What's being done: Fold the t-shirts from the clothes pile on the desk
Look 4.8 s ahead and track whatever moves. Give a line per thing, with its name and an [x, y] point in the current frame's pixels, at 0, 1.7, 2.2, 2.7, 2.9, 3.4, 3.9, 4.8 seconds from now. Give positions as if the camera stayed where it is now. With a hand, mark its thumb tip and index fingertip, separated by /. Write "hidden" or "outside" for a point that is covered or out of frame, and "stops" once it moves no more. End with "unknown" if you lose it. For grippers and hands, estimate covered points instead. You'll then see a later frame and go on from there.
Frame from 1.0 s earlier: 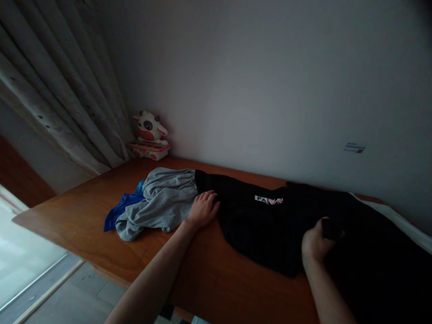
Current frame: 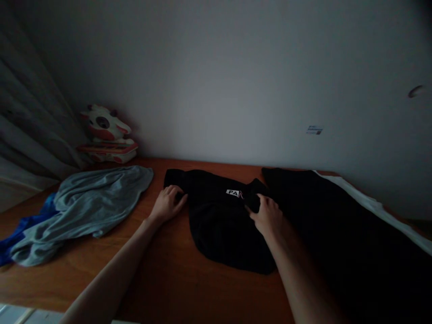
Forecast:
black t-shirt with white and pink logo: [226, 221] [215, 200] [218, 202] [214, 206] [213, 209] [215, 212] [218, 218] [223, 236]
left hand: [185, 196]/[184, 193] [176, 188]/[163, 184] [201, 215]/[200, 205] unknown

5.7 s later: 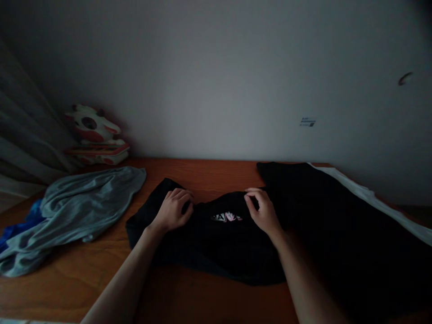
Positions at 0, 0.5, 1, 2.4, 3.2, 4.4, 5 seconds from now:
black t-shirt with white and pink logo: [216, 239] [214, 239] [214, 236] [214, 235] [215, 217] [213, 211] [209, 209]
left hand: [192, 206]/[193, 206] [189, 207]/[191, 206] [182, 189]/[171, 192] [176, 198]/[183, 193] [152, 163]/[158, 153] [193, 194]/[184, 184] [178, 191]/[178, 194]
right hand: [247, 197]/[245, 198] [242, 208]/[244, 210] [250, 196]/[248, 198] [265, 218]/[252, 202] [288, 171]/[281, 164] [238, 199]/[248, 188] [252, 197]/[254, 204]

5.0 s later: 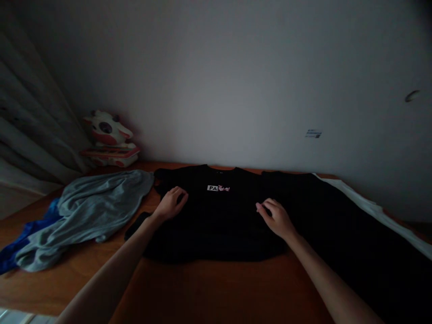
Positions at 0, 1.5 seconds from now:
black t-shirt with white and pink logo: [216, 216] [223, 223]
left hand: [186, 197]/[186, 199] [145, 268]/[153, 267]
right hand: [258, 206]/[260, 213] [293, 265]/[286, 243]

